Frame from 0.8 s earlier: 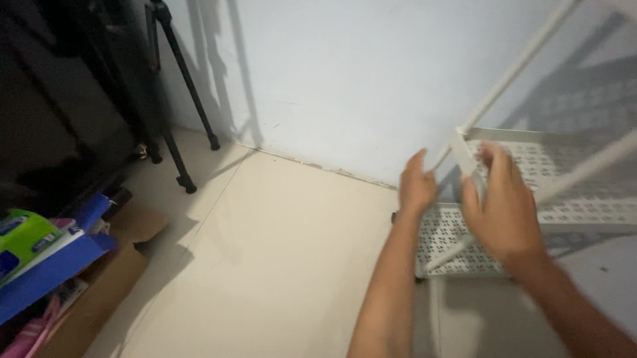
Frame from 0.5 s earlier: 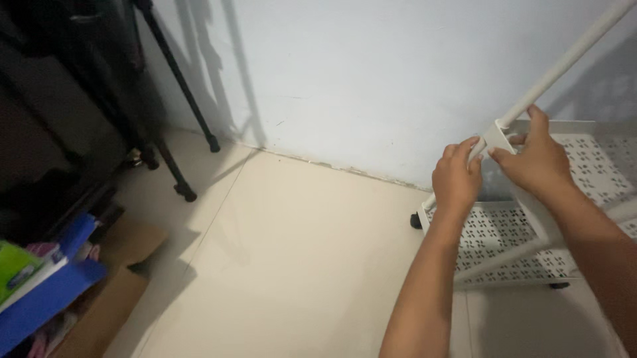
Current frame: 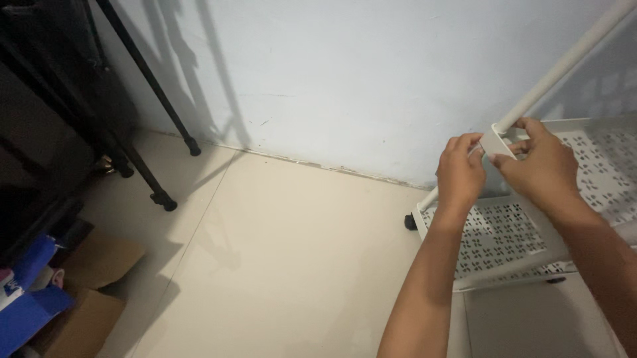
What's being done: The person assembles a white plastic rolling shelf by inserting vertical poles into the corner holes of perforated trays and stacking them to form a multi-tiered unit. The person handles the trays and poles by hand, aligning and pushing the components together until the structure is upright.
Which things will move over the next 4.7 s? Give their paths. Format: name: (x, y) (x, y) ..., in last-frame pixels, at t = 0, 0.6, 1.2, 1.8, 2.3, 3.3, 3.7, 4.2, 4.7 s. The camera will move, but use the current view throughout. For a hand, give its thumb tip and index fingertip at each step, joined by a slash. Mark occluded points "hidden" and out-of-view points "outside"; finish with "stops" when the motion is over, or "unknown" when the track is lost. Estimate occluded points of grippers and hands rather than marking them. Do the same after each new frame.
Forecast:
white plastic rolling shelf: (562, 179) (563, 170) outside outside outside outside hidden hidden hidden
left hand: (478, 150)/(479, 136) (510, 166)/(472, 132) (509, 181)/(478, 145) outside outside (636, 58)/outside unknown
right hand: (491, 158)/(514, 125) (515, 189)/(532, 166) (586, 221)/(579, 205) outside outside outside unknown

